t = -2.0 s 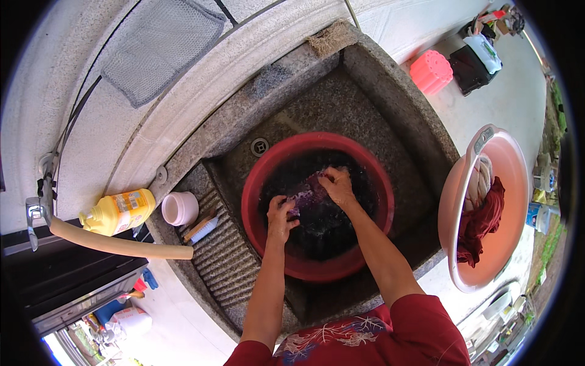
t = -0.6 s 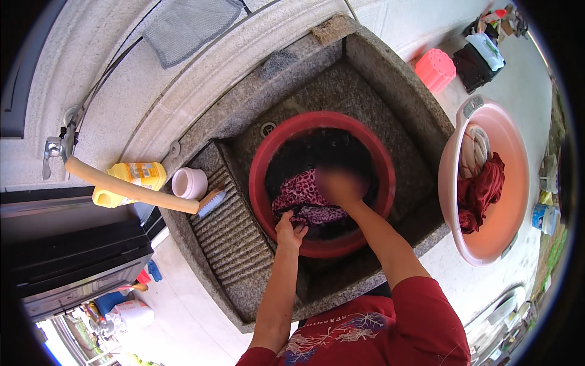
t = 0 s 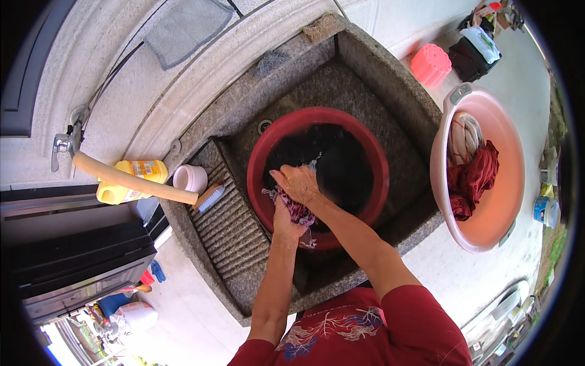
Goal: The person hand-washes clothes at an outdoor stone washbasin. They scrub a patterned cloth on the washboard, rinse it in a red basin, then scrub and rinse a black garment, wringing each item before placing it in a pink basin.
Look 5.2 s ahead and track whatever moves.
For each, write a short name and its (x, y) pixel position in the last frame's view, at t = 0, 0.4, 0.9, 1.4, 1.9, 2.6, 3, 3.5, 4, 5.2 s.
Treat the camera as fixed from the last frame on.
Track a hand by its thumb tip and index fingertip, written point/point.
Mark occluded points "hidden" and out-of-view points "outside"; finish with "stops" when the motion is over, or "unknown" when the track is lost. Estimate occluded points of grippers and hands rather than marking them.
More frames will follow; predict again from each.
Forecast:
pink leopard-print cloth: (296, 208) (285, 192) (299, 199) (312, 185) (288, 203) (304, 197) (306, 174) (288, 201) (290, 189) (284, 207)
left hand: (278, 190)/(295, 183) (271, 195)/(286, 188) (277, 192)/(289, 187) (303, 205)/(299, 206) (275, 193)/(289, 189) (276, 186)/(294, 185) (302, 198)/(289, 187) (267, 190)/(287, 190) (261, 199)/(276, 190) (263, 187)/(275, 185)
right hand: (268, 183)/(282, 187) (261, 207)/(278, 209) (292, 162)/(305, 168) (327, 188)/(323, 184) (262, 261)/(268, 254) (308, 153)/(317, 160) (310, 186)/(304, 173) (277, 233)/(273, 223) (248, 211)/(259, 210) (247, 247)/(259, 241)

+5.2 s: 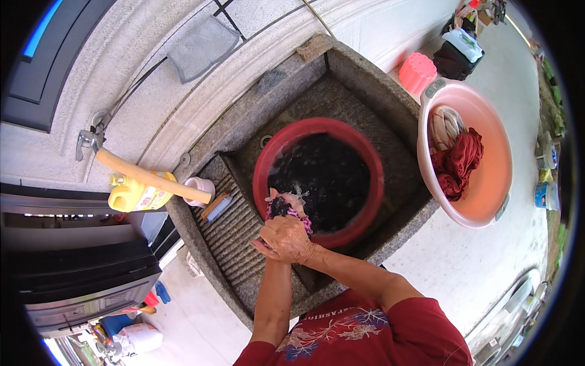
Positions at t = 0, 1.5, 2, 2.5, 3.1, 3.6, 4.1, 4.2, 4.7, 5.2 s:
pink leopard-print cloth: (289, 212) (258, 195) hidden hidden (448, 130) (437, 135) stops
black garment: (322, 178) (322, 178) (322, 178) (322, 178) (322, 178) (322, 178) (307, 177) (307, 168) (315, 172) (310, 175)
left hand: (268, 192)/(280, 189) (296, 226)/(285, 227) (302, 212)/(295, 197) (311, 206)/(292, 190) (320, 211)/(312, 199) (311, 216)/(303, 199) (302, 203)/(307, 203) (285, 193)/(306, 193) (293, 202)/(307, 196) (294, 198)/(305, 195)
right hand: (257, 245)/(267, 238) (236, 211)/(256, 213) (249, 197)/(263, 202) (282, 188)/(289, 183) (450, 144)/(458, 125) (333, 172)/(331, 155) (329, 181)/(330, 168) (310, 202)/(308, 193) (278, 201)/(291, 206) (313, 178)/(320, 185)

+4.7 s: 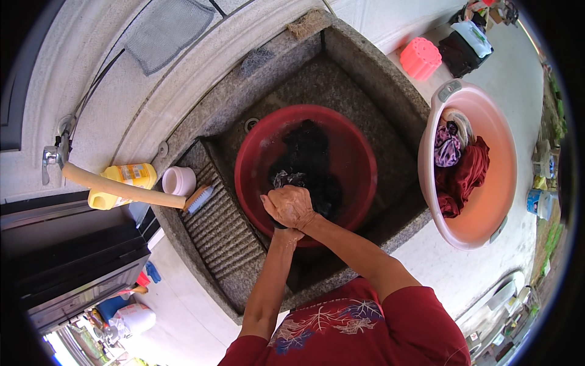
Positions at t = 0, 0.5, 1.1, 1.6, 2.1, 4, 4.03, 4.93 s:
black garment: (304, 171) (298, 168) (301, 170) (297, 166) (300, 176) (299, 164) (300, 164) (245, 254)
left hand: (280, 194)/(295, 188) (282, 188)/(293, 185) (279, 191)/(271, 188) (278, 185)/(286, 182) (269, 206)/(265, 200) (287, 182)/(279, 174) (283, 182)/(275, 175) (222, 259)/(214, 260)
right hand: (263, 196)/(277, 202) (304, 169)/(310, 177) (307, 167)/(305, 156) (276, 189)/(284, 183) (299, 190)/(295, 169) (301, 171)/(301, 159) (303, 167)/(304, 156) (262, 281)/(265, 274)

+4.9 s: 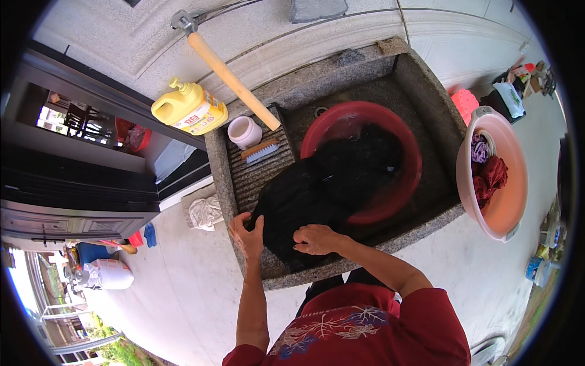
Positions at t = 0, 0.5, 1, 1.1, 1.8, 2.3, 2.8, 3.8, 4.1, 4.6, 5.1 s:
black garment: (313, 195) (312, 203) (309, 208) (308, 209) (306, 210) (317, 196) (312, 188) (316, 206) (317, 199) (311, 208) (316, 202)
wooden scrub brush: (260, 151) (257, 155) (335, 154) (341, 163) (292, 160) (266, 192) (273, 216) (352, 163) (267, 225) (269, 234) (280, 228)
left hand: (261, 217)/(251, 217) (265, 227)/(254, 221) (257, 227)/(247, 225) (255, 225)/(246, 223) (293, 244)/(268, 226) (293, 244)/(260, 225) (296, 245)/(263, 224) (280, 203)/(275, 200) (253, 235)/(257, 228) (254, 240)/(263, 236) (256, 238)/(266, 236)
right hand: (297, 248)/(301, 242) (267, 158)/(263, 145) (331, 164)/(334, 145) (343, 168)/(344, 150) (288, 175)/(288, 158) (269, 201)/(263, 183) (278, 217)/(270, 198) (351, 171)/(343, 146) (274, 237)/(261, 210) (275, 232)/(263, 212) (285, 234)/(268, 214)

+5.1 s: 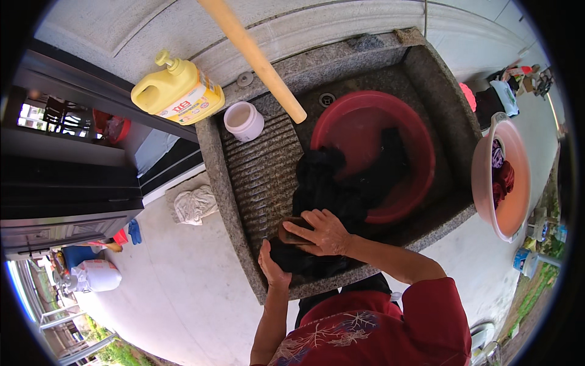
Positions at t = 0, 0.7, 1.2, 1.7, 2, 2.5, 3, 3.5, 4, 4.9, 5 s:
black garment: (329, 199) (332, 217) (311, 215) (317, 237) (314, 221) (302, 223) stops
wooden scrub brush: (294, 231) (313, 159) (376, 155) (285, 215) (273, 166) (285, 160) (290, 164) (291, 163) (290, 163) (293, 154) (293, 152)
left hand: (264, 241)/(274, 237) (299, 217)/(292, 216) (284, 245)/(268, 240) (322, 267)/(309, 265) (324, 263)/(309, 265) (298, 250)/(283, 243) (262, 131)/(255, 116) (257, 138)/(252, 118) (266, 161)/(259, 151) (312, 268)/(301, 246) (311, 271)/(299, 251)
right hand: (298, 236)/(282, 216) (310, 170)/(309, 130) (367, 163)/(378, 143) (290, 224)/(275, 208) (277, 183)/(268, 166) (284, 176)/(276, 154) (294, 179)/(281, 156) (294, 178)/(282, 156) (294, 178)/(282, 155) (295, 167)/(286, 145) (293, 169)/(286, 146)

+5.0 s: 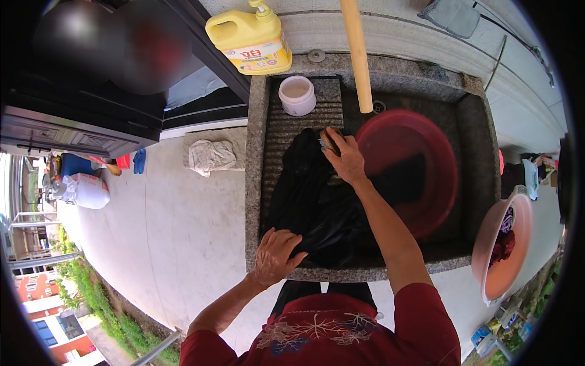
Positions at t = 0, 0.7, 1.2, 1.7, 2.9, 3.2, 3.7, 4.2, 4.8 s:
black garment: (318, 206) (309, 224) (307, 217) (311, 218) (324, 213) (331, 206) (332, 204) (331, 219) (322, 224)
wooden scrub brush: (329, 141) (285, 188) (287, 170) (300, 166) (308, 147) (330, 127) (326, 127) (303, 160) (299, 181)
left hand: (307, 258)/(303, 235) (314, 259)/(318, 243) (311, 262)/(314, 250) (312, 256)/(298, 228) (304, 257)/(290, 254) (306, 252)/(292, 247) (301, 248)/(289, 247) (294, 228)/(278, 220) (259, 230)/(252, 208)
right hand: (323, 156)/(325, 133) (290, 189)/(281, 173) (291, 188)/(283, 170) (302, 184)/(297, 166) (307, 165)/(306, 148) (320, 146)/(320, 126) (319, 142)/(320, 124) (303, 175)/(307, 145) (299, 195)/(287, 164)

